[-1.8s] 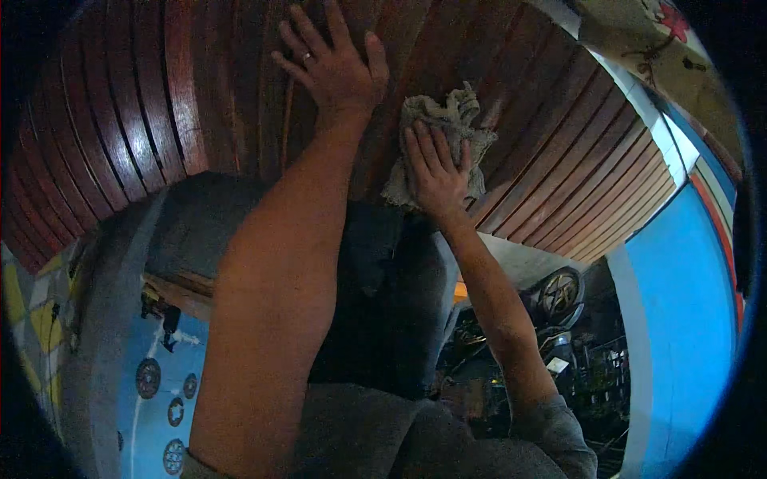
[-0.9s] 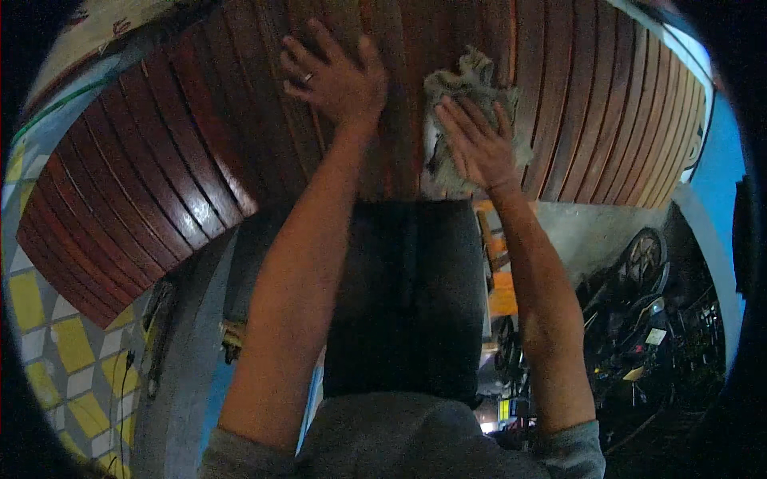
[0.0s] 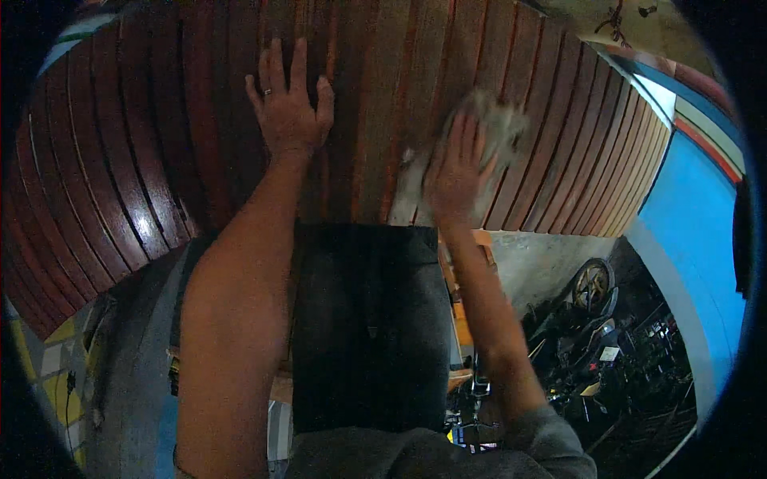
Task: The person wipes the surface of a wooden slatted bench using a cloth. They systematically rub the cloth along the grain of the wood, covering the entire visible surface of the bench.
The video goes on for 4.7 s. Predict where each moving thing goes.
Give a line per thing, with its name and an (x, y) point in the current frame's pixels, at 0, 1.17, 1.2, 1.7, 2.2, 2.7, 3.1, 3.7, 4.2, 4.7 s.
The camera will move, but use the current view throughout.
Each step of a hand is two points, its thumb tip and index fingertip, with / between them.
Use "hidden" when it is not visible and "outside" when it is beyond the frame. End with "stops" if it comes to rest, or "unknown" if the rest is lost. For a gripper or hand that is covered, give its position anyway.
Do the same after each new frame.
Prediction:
gray-beige wiping cloth: (467, 156) (453, 96) (449, 77) (424, 177) (454, 75) (440, 95) (425, 171) (415, 181) (407, 189) (396, 41)
right hand: (441, 143)/(461, 113) (412, 105)/(427, 69) (411, 74)/(429, 38) (390, 178)/(409, 145) (416, 56)/(431, 20) (407, 87)/(427, 54) (395, 179)/(403, 145) unknown

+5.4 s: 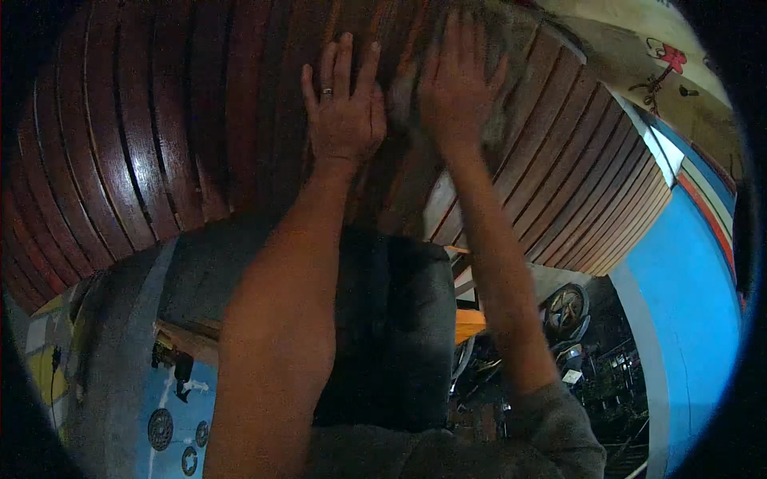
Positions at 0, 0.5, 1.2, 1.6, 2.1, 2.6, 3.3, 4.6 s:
gray-beige wiping cloth: (467, 74) (424, 190) (438, 153) (438, 153) (438, 153) (430, 140) (365, 205) (432, 17)
left hand: (377, 86)/(377, 43) (378, 86)/(381, 43) (378, 88)/(378, 46) (380, 87)/(380, 44) (378, 87)/(376, 44) (470, 165)/(480, 126) (393, 227)/(392, 199) outside
right hand: (432, 54)/(454, 19) (391, 192)/(404, 160) (488, 8)/(496, 8) (566, 12)/(563, 15) (541, 89)/(580, 81) (540, 87)/(580, 80) (537, 84)/(577, 76) unknown

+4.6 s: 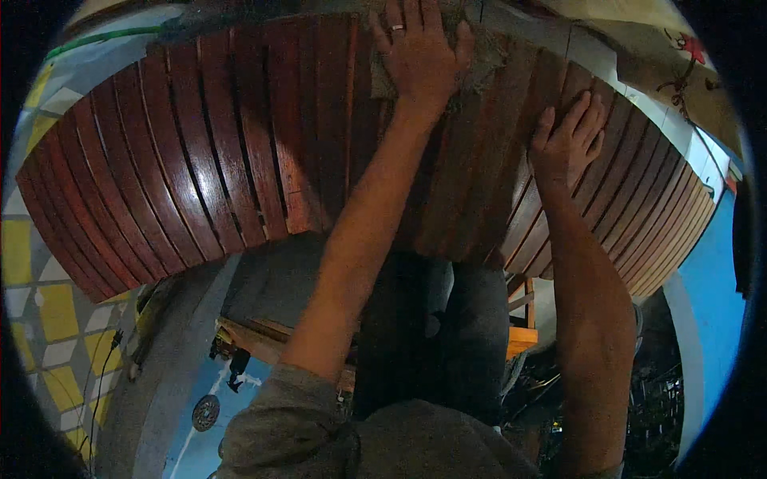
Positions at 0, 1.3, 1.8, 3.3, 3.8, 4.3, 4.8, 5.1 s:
gray-beige wiping cloth: (437, 57) (378, 216) (388, 63) (359, 197) (365, 79) (340, 151) (333, 131) (329, 198)
left hand: (466, 36)/outside (402, 214)/(381, 184) (414, 28)/outside (380, 195)/(350, 168) (385, 78)/(360, 42) (360, 152)/(331, 120) (348, 138)/(327, 105) (345, 202)/(325, 174)

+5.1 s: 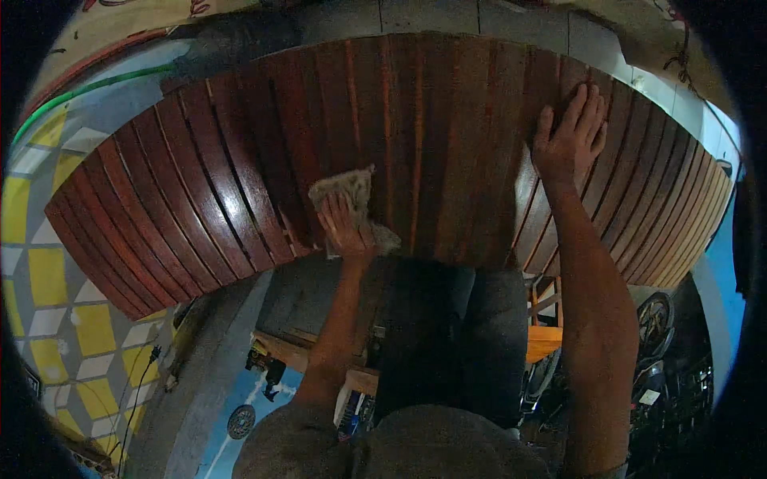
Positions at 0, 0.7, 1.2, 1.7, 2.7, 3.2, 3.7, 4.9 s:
gray-beige wiping cloth: (349, 213) (354, 196) (345, 89) (367, 228) (388, 215) (421, 78) (398, 226) (448, 112)
left hand: (364, 215)/(342, 191) (371, 203)/(348, 181) (366, 72)/(335, 44) (382, 237)/(366, 215) (403, 227)/(387, 203) (408, 33)/(379, 3) (418, 246)/(396, 221) (473, 146)/(452, 105)

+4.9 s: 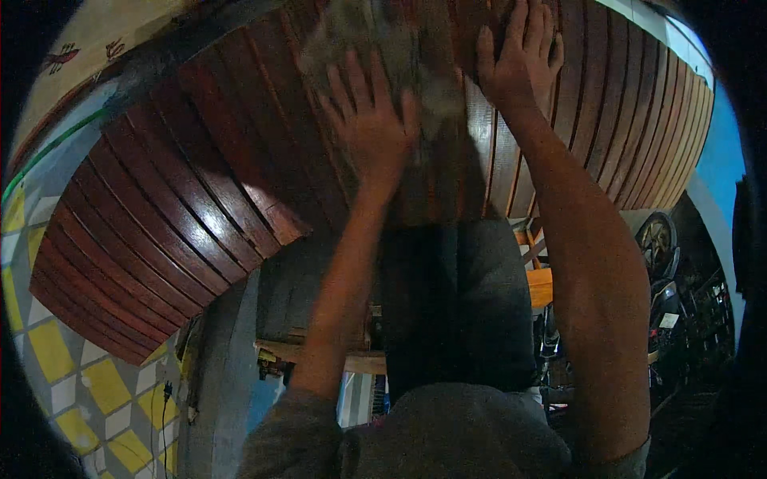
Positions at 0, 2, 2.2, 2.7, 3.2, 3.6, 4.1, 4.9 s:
gray-beige wiping cloth: (374, 66) (385, 20) (376, 36) (351, 86) (386, 110) (364, 5) (345, 22) outside
left hand: (411, 94)/(376, 57) (423, 59)/(403, 30) outside (299, 68)/(308, 51) (384, 99)/(359, 84) outside outside outside

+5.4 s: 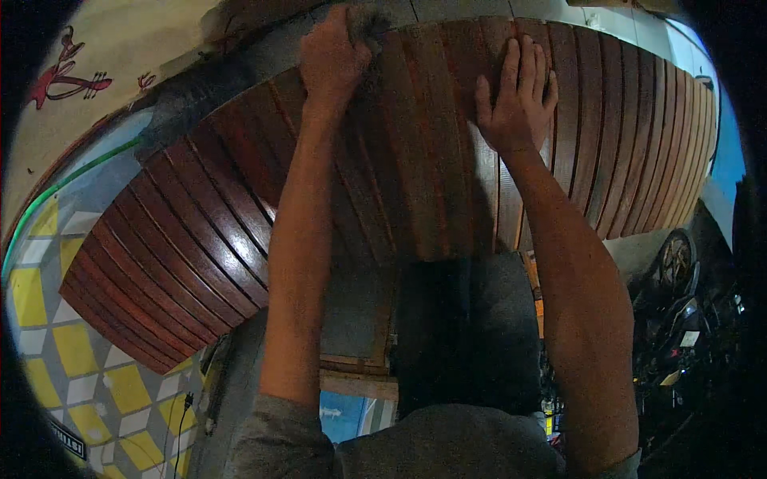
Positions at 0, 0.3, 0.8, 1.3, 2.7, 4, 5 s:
gray-beige wiping cloth: (367, 34) (246, 23) (465, 114) (439, 107) (496, 248) (514, 55) (542, 182)
left hand: (359, 38)/(352, 7) (262, 9)/(240, 3) (446, 108)/(412, 72) (366, 85)/(329, 64) (376, 84)/(329, 66) (383, 73)/(326, 57) (500, 59)/(479, 19)

